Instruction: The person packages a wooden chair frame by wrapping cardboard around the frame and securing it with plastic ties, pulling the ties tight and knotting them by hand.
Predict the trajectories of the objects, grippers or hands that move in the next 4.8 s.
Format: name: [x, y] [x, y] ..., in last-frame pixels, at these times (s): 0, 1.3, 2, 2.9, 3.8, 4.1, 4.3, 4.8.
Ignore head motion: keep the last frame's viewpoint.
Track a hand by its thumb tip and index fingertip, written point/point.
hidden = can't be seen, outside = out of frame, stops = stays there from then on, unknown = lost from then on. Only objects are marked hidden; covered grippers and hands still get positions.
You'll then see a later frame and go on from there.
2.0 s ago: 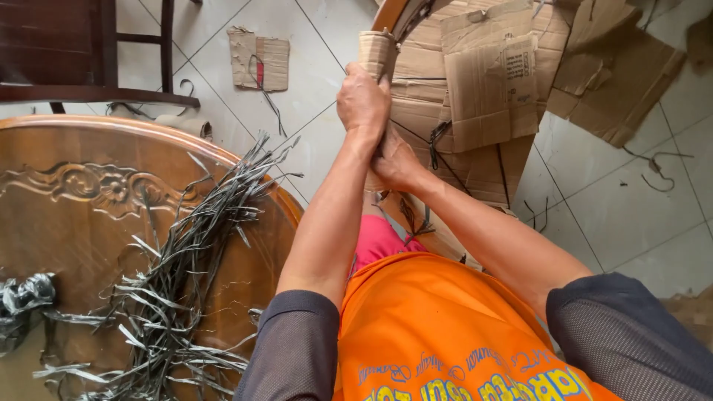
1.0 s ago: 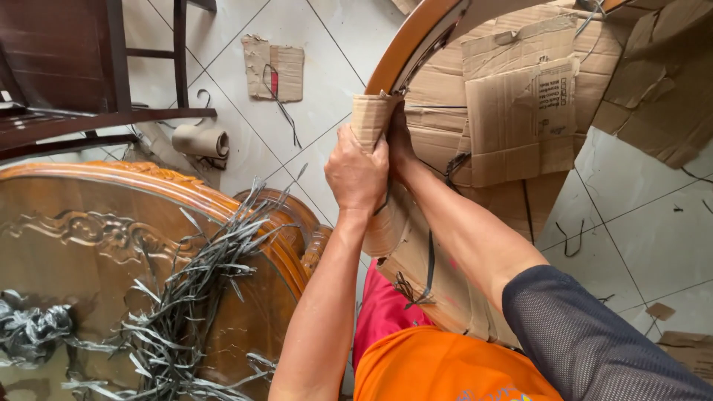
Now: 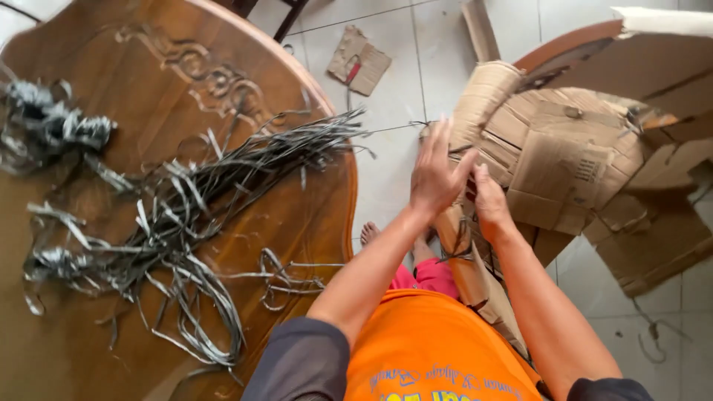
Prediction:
gray plastic tie strip: hidden [238, 245] [231, 250] [484, 128] [523, 128] [515, 126] [546, 123] [539, 123]
left hand: [473, 151]/[450, 120] [248, 263]/[257, 248] [140, 289]/[149, 282] [350, 89]/[363, 90] [342, 126]/[339, 109] [453, 139]/[447, 103] [489, 136]/[480, 110] [498, 102]/[486, 102]
right hand: [477, 160]/[464, 157] [272, 245]/[264, 239] [307, 217]/[301, 222] [612, 163]/[594, 165] [628, 185]/[612, 184] [607, 186]/[593, 184] [604, 185]/[590, 184] [584, 175]/[589, 168]

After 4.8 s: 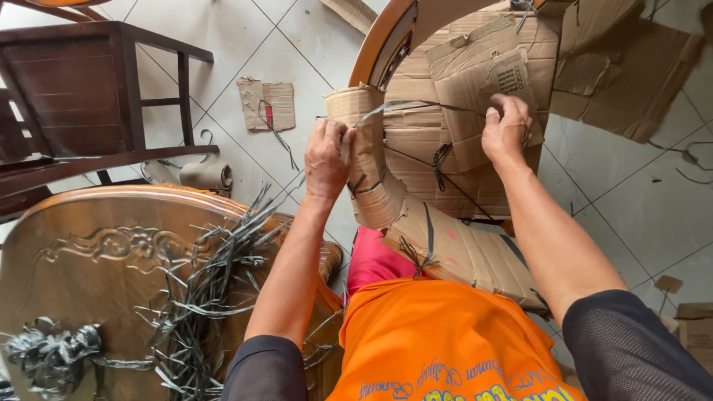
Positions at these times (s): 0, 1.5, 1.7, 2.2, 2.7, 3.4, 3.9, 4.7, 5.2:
gray plastic tie strip: [412, 104] [359, 127] [362, 126] [375, 126] [388, 125] [375, 126] [335, 113] [345, 109] [365, 112]
left hand: [352, 128]/[343, 134] [332, 120]/[327, 123] [324, 120]/[328, 120] [333, 118]/[339, 121] [350, 98]/[340, 99] [330, 99]/[336, 111] [307, 100]/[316, 109] [305, 88]/[317, 99] [316, 86]/[329, 101]
right hand: [492, 109]/[494, 99] [359, 82]/[357, 86] [355, 80]/[354, 84] [352, 83]/[352, 89] [343, 77]/[345, 82] [378, 79]/[377, 80] [352, 110]/[363, 79] [359, 110]/[355, 97] [394, 109]/[400, 94]

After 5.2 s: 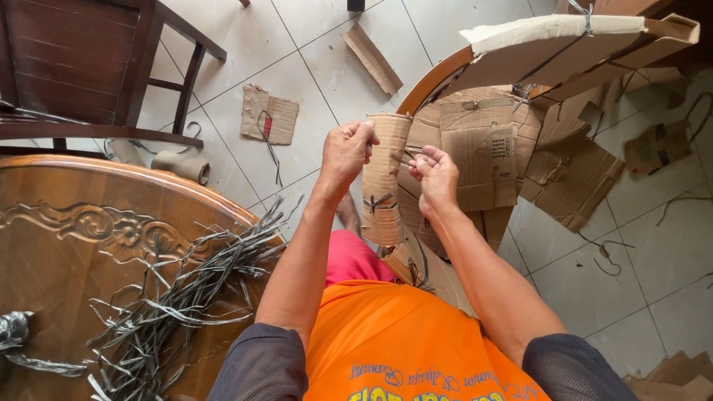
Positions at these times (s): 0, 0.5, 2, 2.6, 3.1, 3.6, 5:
curled corrugated cardboard sleeve: [382, 178] [382, 178] [395, 169] [392, 177] stops
gray plastic tie strip: [399, 157] [409, 147] [404, 132] [414, 123] [408, 118] [410, 120] [402, 115]
left hand: [372, 126]/[379, 141] [386, 128]/[392, 144] [405, 145]/[387, 125] [408, 119]/[411, 118] [412, 124]/[412, 135] [409, 115]/[414, 122] [395, 114]/[396, 100]
right hand: [417, 160]/[425, 149] [435, 160]/[427, 151] [422, 114]/[416, 133] [449, 110]/[439, 128] [412, 95]/[400, 99] [421, 121]/[423, 129] [407, 133]/[408, 136]

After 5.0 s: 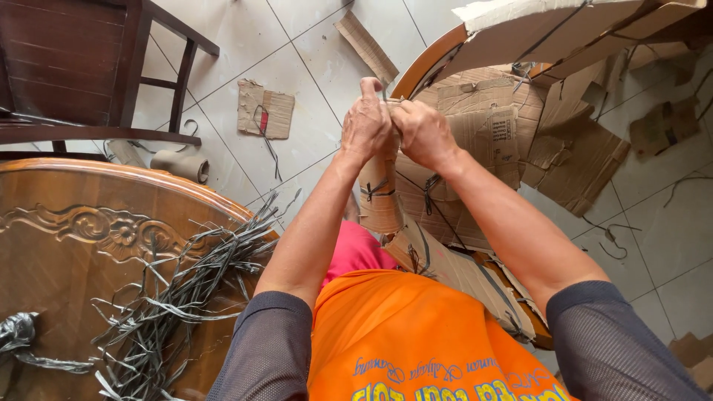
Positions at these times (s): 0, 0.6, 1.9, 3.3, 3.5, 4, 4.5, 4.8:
gray plastic tie strip: [390, 104] [390, 122] [386, 116] [394, 108] [391, 103] [389, 104] [384, 109] [385, 110]
left hand: [382, 103]/[383, 88] [386, 127]/[385, 128] [357, 99]/[359, 105] [388, 113]/[393, 126] [398, 108]/[399, 110] [400, 105]/[400, 111] [380, 112]/[374, 94] [383, 114]/[369, 96]
right hand: [395, 122]/[397, 125] [393, 123]/[394, 128] [404, 102]/[401, 122] [398, 89]/[401, 100] [395, 88]/[396, 94] [397, 113]/[397, 110] [394, 117]/[391, 115] [394, 118]/[389, 114]

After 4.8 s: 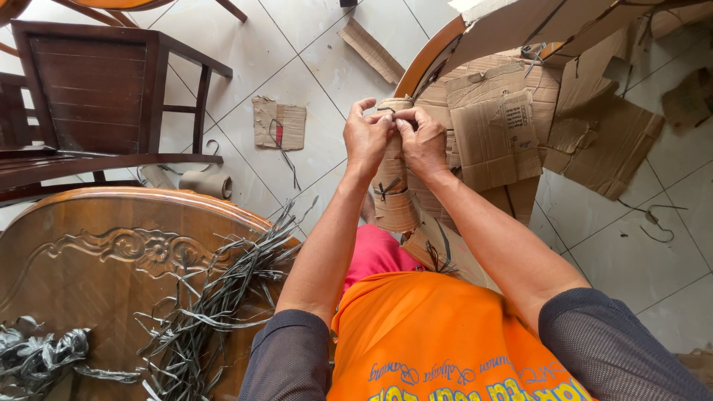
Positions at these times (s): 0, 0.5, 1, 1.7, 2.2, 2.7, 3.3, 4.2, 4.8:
wooden chair wrapped in cardboard: [482, 141] [482, 141] [482, 141] [482, 141] [482, 141] [482, 141] [495, 171] [494, 200] [472, 224]
curled corrugated cardboard sleeve: [391, 165] [391, 165] [391, 165] [391, 165] [391, 165] [391, 165] [395, 161] [391, 188] [386, 254]
gray plastic tie strip: [390, 113] [396, 116] [396, 117] [398, 120] [395, 117] [397, 118] [392, 239] stops
left hand: [388, 117]/[373, 100] [392, 118]/[372, 101] [390, 118]/[371, 102] [385, 121]/[371, 110] [377, 123]/[367, 114] [373, 132]/[364, 120] [392, 164]/[374, 151] [379, 188]/[365, 176] [374, 251]/[364, 248]
right hand: [399, 120]/[393, 116] [400, 121]/[394, 115] [402, 121]/[392, 112] [404, 93]/[401, 104] [424, 84]/[416, 97] [432, 92]/[425, 98] [519, 244]/[516, 236] [569, 317]/[610, 319] [617, 296]/[651, 286]

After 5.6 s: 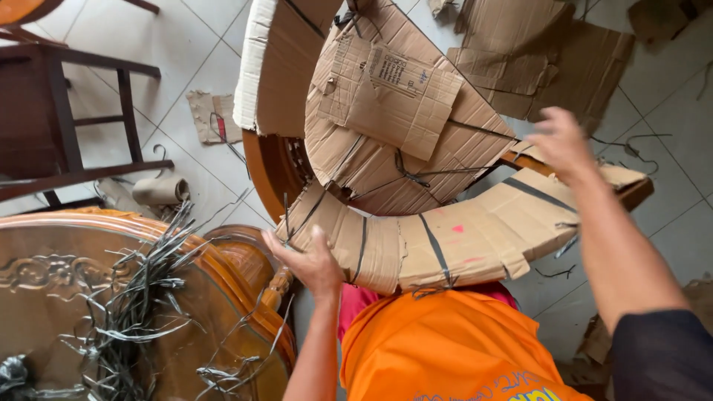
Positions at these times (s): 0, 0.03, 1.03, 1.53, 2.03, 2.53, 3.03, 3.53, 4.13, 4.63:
wooden chair wrapped in cardboard: [407, 150] [406, 148] [398, 134] [384, 170] stops
curled corrugated cardboard sleeve: [332, 234] [334, 232] [346, 244] [316, 266] stops
printed flat cardboard sheet: [396, 97] [396, 97] [367, 129] [224, 188] [219, 215] [237, 171] [234, 162] [266, 160] [269, 155] [270, 147]
left hand: [318, 226]/[272, 231] [314, 218]/[267, 218] [303, 187]/[254, 173] [248, 232]/[226, 199] [106, 201]/[85, 196] [208, 138]/[201, 140] [285, 163]/[233, 145] [273, 174]/[243, 141] [275, 160]/[247, 145] [274, 165]/[260, 159]
right hand: [529, 140]/[544, 113] [507, 134]/[523, 112] [342, 172]/[334, 170] [256, 229]/[240, 234] [280, 180]/[314, 58] [276, 230]/[289, 186] [263, 229]/[264, 180] [301, 204]/[300, 199] [277, 244]/[292, 204] [288, 214]/[291, 189]

